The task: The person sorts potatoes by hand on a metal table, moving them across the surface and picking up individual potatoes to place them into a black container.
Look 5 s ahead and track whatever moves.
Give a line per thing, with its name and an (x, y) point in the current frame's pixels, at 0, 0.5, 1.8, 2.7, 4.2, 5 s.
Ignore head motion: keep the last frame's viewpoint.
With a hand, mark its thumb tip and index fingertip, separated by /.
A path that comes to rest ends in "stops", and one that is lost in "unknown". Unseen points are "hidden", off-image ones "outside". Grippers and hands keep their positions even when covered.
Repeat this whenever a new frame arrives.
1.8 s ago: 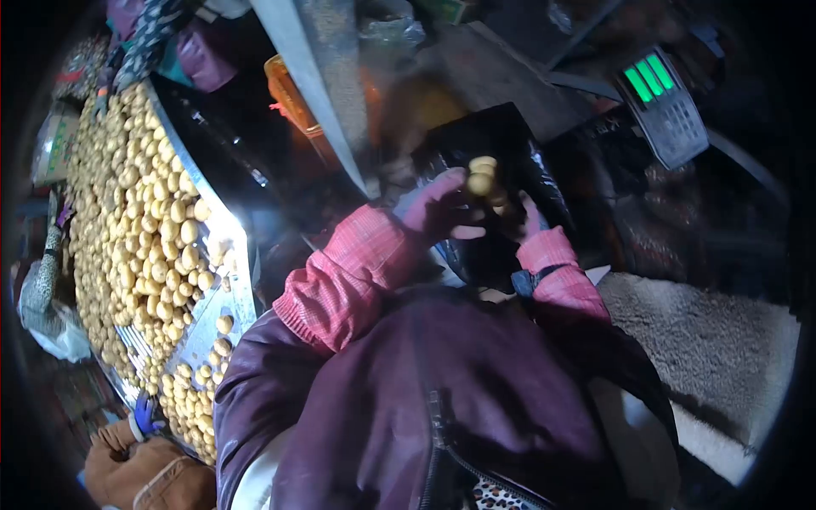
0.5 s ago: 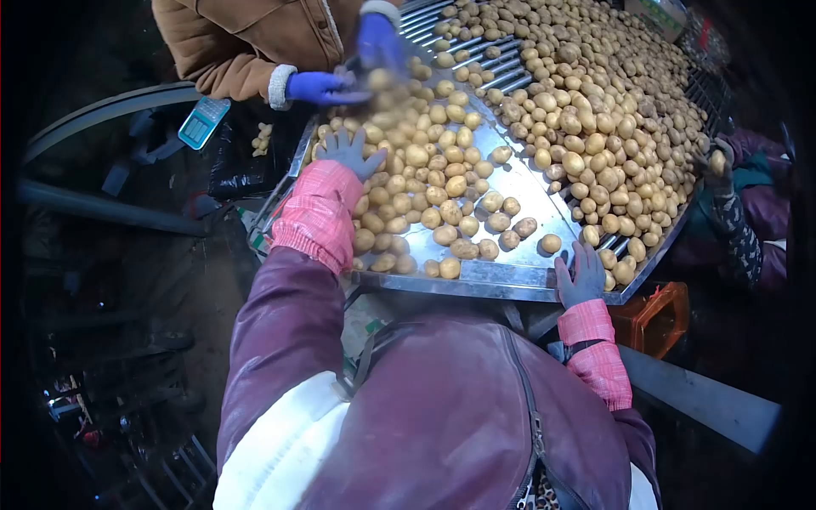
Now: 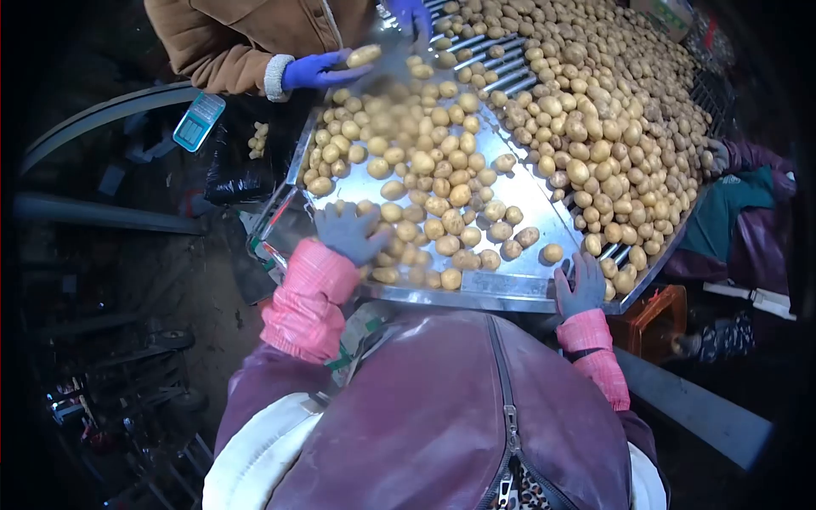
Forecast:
oblong blemished potato: hidden hidden (452, 245) (452, 245) (539, 186) (568, 343)
handful of yellow potatoes: hidden hidden hidden (429, 277) (456, 265) (484, 276)
left hand: (388, 238)/(374, 215) (483, 264)/(487, 225) (459, 177)/(452, 145) (441, 256)/(443, 249) (467, 242)/(472, 240) (500, 261)/(500, 261)
right hand: (559, 275)/(576, 257) (561, 281)/(575, 259) (567, 276)/(578, 259) (516, 226)/(518, 196) (558, 181)/(531, 168) (577, 341)/(580, 335)

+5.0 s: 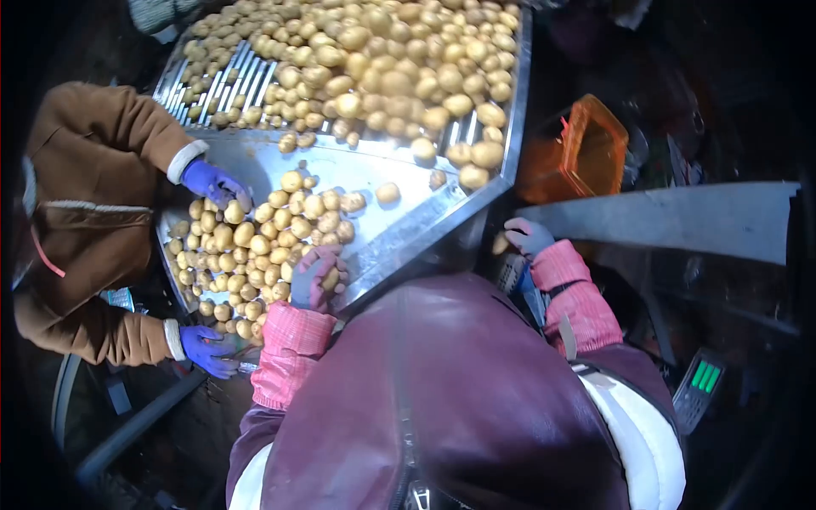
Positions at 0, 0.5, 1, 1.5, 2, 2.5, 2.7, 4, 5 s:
handful of yellow potatoes: (330, 277) (334, 280) (332, 281) (326, 286) (308, 281) (291, 253) (290, 252) (324, 267) (317, 278)
left hand: (331, 254)/(337, 249) (333, 256)/(339, 251) (334, 260)/(341, 255) (325, 264)/(337, 257) (302, 256)/(312, 242) (270, 228)/(299, 224) (263, 227)/(294, 221) (308, 238)/(334, 214) (290, 255)/(317, 241)
right hand: (505, 236)/(505, 227) (519, 224)/(515, 222) (492, 232)/(483, 231) (368, 190)/(357, 169) (347, 150)/(336, 134) (378, 114)/(370, 90) (357, 116)/(356, 91) (455, 120)/(454, 66) (349, 138)/(364, 88)

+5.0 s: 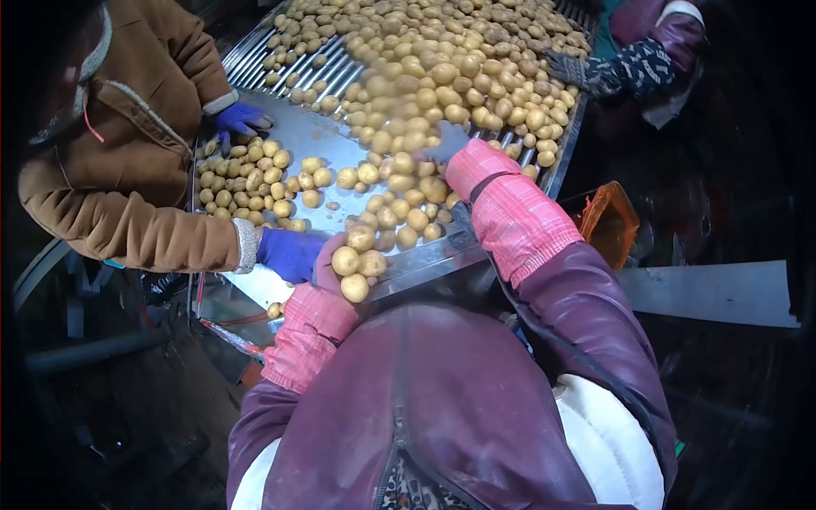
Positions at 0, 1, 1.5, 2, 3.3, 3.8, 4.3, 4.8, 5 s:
handful of yellow potatoes: (358, 263) (361, 258) (364, 255) (366, 254) (471, 181) hidden hidden hidden hidden
left hand: (343, 233)/(370, 231) (342, 229)/(372, 226) (344, 225)/(376, 222) (345, 224)/(374, 218) (478, 147)/(481, 159) (540, 177)/(539, 161) (453, 232)/(456, 219) (367, 253)/(369, 239) (352, 257)/(354, 245)
right hand: (417, 155)/(439, 119) (413, 194)/(413, 163) (517, 188)/(521, 159) (516, 164)/(513, 134) (514, 194)/(521, 176) (573, 193)/(584, 180) (504, 171)/(496, 152) (481, 165)/(476, 152) (402, 186)/(389, 172)

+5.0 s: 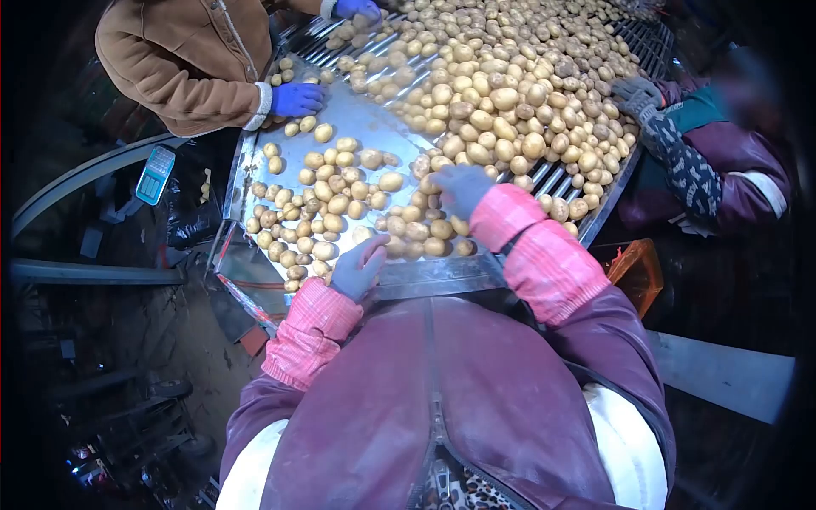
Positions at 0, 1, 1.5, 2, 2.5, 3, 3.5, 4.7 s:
left hand: (383, 253)/(387, 242) (400, 229)/(408, 223) (400, 225)/(408, 221) (402, 223)/(410, 216) (406, 223)/(414, 216) (404, 223)/(412, 218) (403, 224)/(412, 218) (456, 243)/(474, 213)
right hand: (446, 196)/(437, 180) (566, 210)/(575, 202) (514, 159)/(524, 139) (555, 170)/(558, 154) (493, 132)/(500, 117) (566, 211)/(573, 190) (556, 214)/(559, 198) (530, 239)/(530, 219)

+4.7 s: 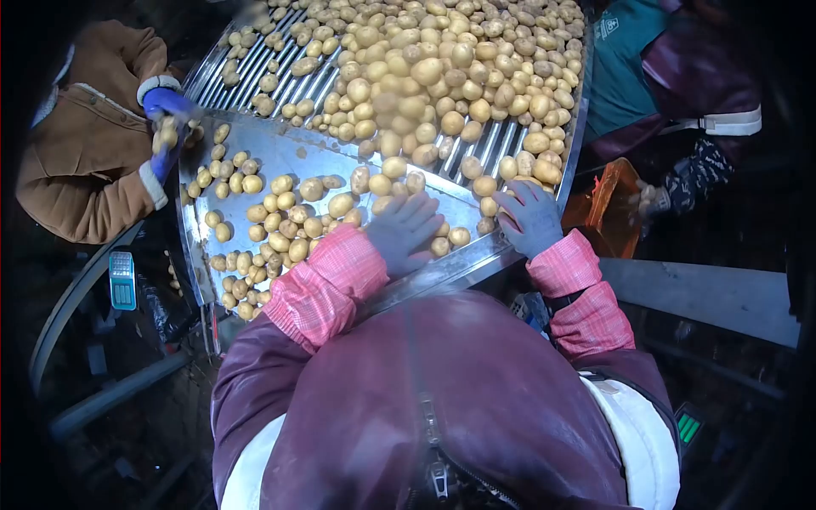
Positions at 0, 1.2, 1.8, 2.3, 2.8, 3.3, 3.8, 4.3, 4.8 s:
handful of yellow potatoes: hidden (305, 327) (302, 332) (308, 325) (294, 305) (274, 306) (285, 301) (292, 302) (304, 298)
left hand: (430, 253)/(438, 215) (296, 309)/(307, 295) (286, 317)/(289, 297) (282, 291)/(304, 276) (264, 290)/(299, 272) (257, 295)/(274, 265) (251, 290)/(274, 255) (258, 291)/(281, 261) (273, 284)/(299, 256)
right hand: (505, 219)/(498, 199) (374, 274)/(341, 263) (321, 220)/(303, 215) (348, 217)/(318, 188) (305, 189)/(286, 179) (257, 231)/(241, 230) (279, 274)/(259, 263) (377, 171)/(371, 129) (358, 203)/(351, 167)

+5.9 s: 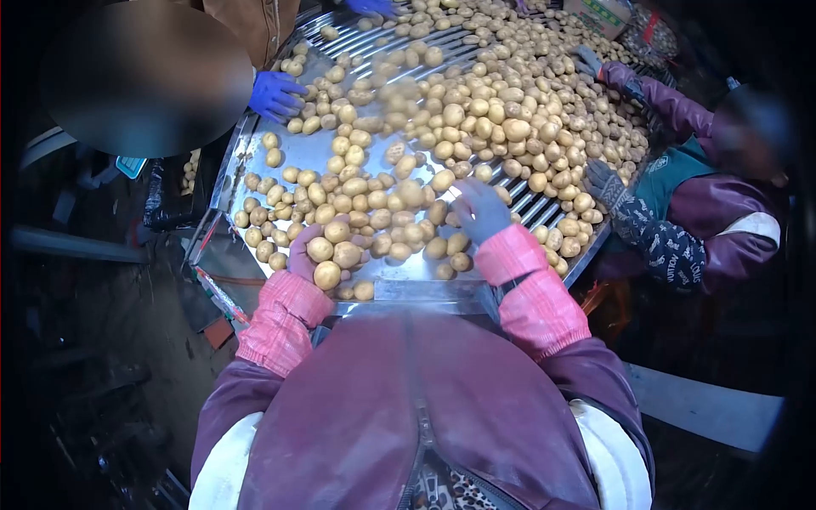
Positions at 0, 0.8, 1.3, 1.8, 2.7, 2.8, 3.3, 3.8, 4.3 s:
handful of yellow potatoes: (333, 251) (330, 256) (330, 269) (339, 271) (538, 412) (550, 440) hidden hidden hidden
few yellow potatoes: hidden (403, 165) (503, 233) (446, 204) (541, 439) (535, 454) hidden hidden hidden
left hand: (316, 222)/(349, 219) (318, 231)/(344, 223) (315, 239)/(348, 233) (327, 237)/(360, 236) (561, 404)/(550, 416) (559, 450)/(561, 435) (556, 415)/(546, 415) (429, 325)/(436, 294) (399, 294)/(402, 278)
right hand: (454, 211)/(447, 185) (404, 200)/(393, 180) (492, 238)/(492, 221) (434, 218)/(452, 193) (556, 439)/(549, 424) (551, 457)/(545, 444) (539, 453)/(541, 448) (499, 323)/(504, 306) (470, 261)/(475, 242)

